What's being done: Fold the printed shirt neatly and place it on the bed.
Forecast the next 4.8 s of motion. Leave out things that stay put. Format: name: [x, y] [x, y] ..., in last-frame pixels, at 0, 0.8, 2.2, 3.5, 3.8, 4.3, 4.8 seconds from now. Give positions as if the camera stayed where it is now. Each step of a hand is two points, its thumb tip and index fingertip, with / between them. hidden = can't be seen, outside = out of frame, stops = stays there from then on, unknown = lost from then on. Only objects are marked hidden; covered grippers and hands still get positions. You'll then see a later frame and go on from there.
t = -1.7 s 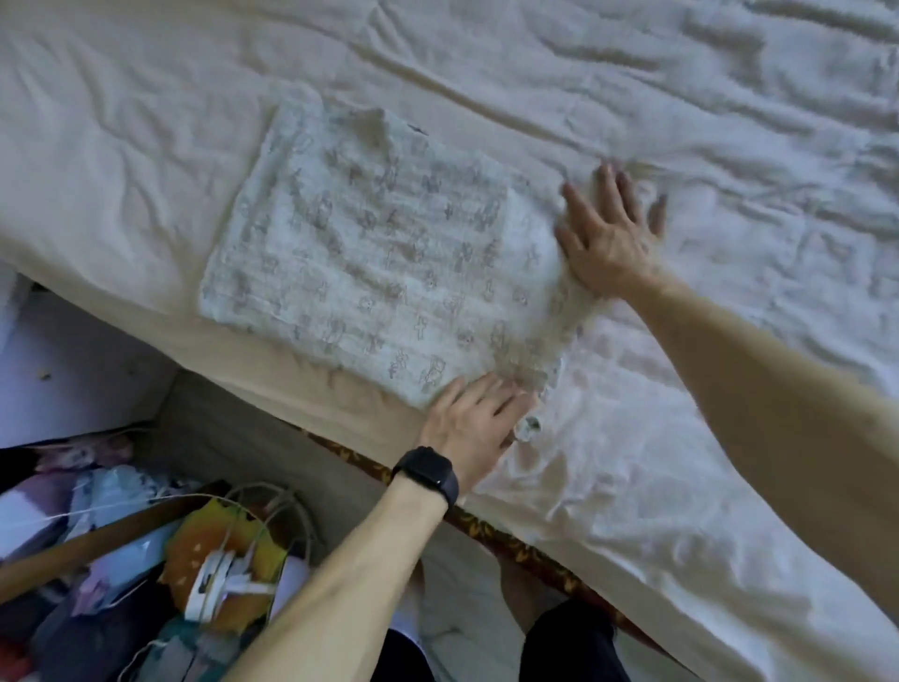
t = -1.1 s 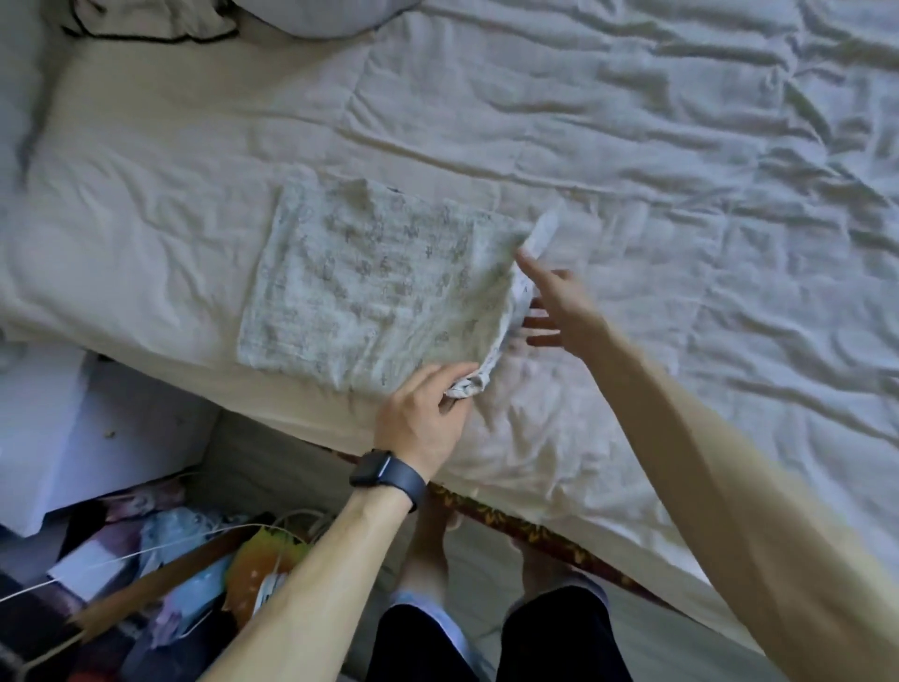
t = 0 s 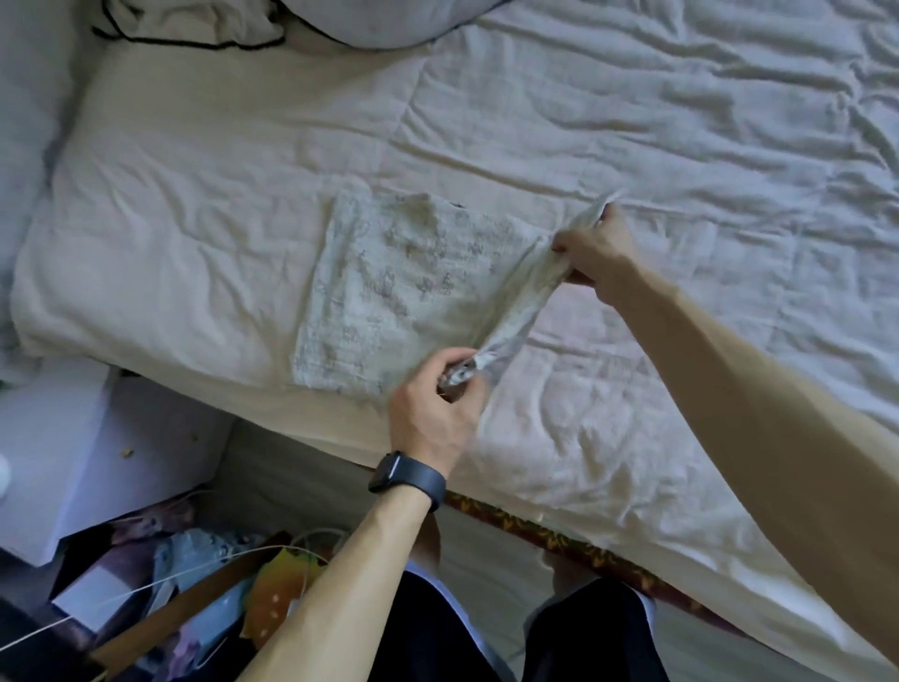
pale printed shirt: [435, 293] [392, 299] [377, 344] [393, 327] [405, 327] [370, 360] [331, 411]
left hand: [477, 372]/[476, 354] [295, 361]/[297, 362] [469, 284]/[451, 259] [345, 378]/[347, 325] [305, 368]/[279, 360] [260, 415]/[260, 405] [207, 457]/[213, 429]
right hand: [557, 241]/[574, 222] [304, 239]/[322, 226] [384, 414]/[400, 418] [399, 252]/[427, 229] [379, 388]/[425, 400] [362, 452]/[371, 457] [328, 502]/[351, 485]

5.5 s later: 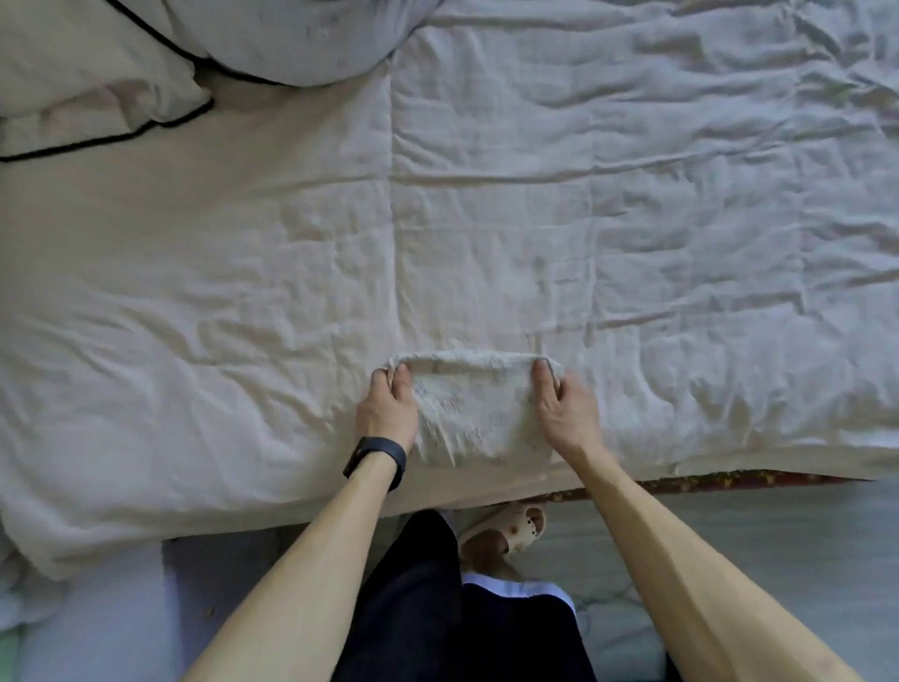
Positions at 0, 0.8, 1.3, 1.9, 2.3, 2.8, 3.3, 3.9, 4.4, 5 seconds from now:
pale printed shirt: [472, 408] [473, 408] [514, 406] hidden hidden hidden hidden hidden outside outside
left hand: [398, 364]/[399, 386] [406, 365]/[397, 377] [446, 371]/[438, 367] unknown
right hand: [541, 361]/[547, 403] [528, 367]/[521, 375] [601, 383]/[590, 386] unknown

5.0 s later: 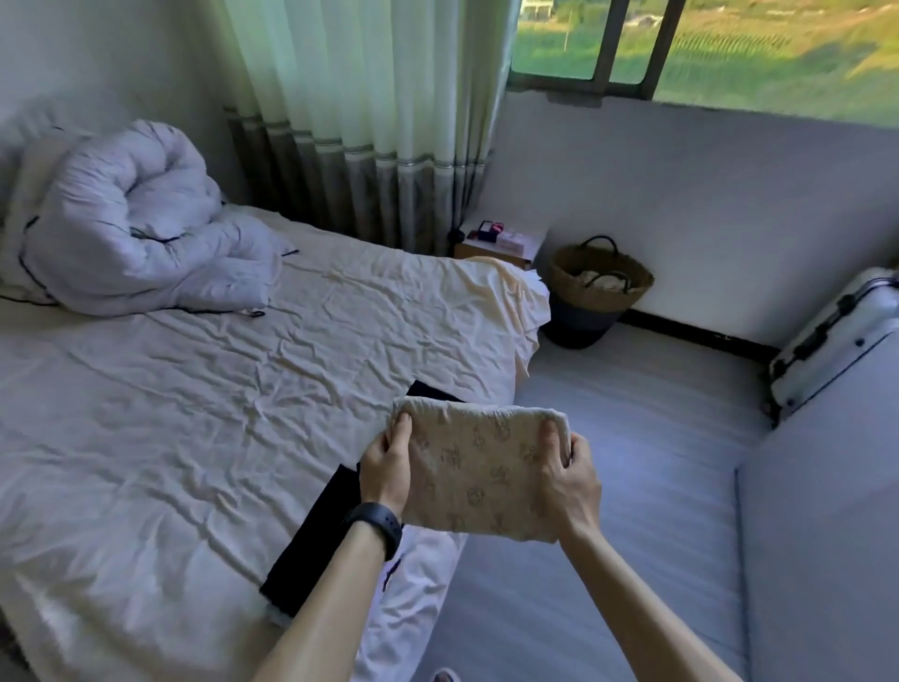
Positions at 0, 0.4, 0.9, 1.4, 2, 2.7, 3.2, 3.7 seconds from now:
pale printed shirt: [479, 468] [488, 377] [467, 363] [451, 419] [423, 431] [418, 429] [416, 429] [416, 438]
left hand: [403, 415]/[410, 425] [422, 340]/[419, 356] [405, 361]/[411, 374] [399, 435]/[409, 446] [379, 450]/[380, 461] [375, 439]/[374, 451] [426, 415]/[402, 409] [428, 431]/[402, 421]
right hand: [552, 422]/[547, 438] [549, 338]/[540, 350] [492, 311]/[501, 324] [451, 368]/[462, 380] [418, 385]/[418, 389] [414, 385]/[417, 387] [428, 405]/[409, 394] [426, 416]/[411, 403]

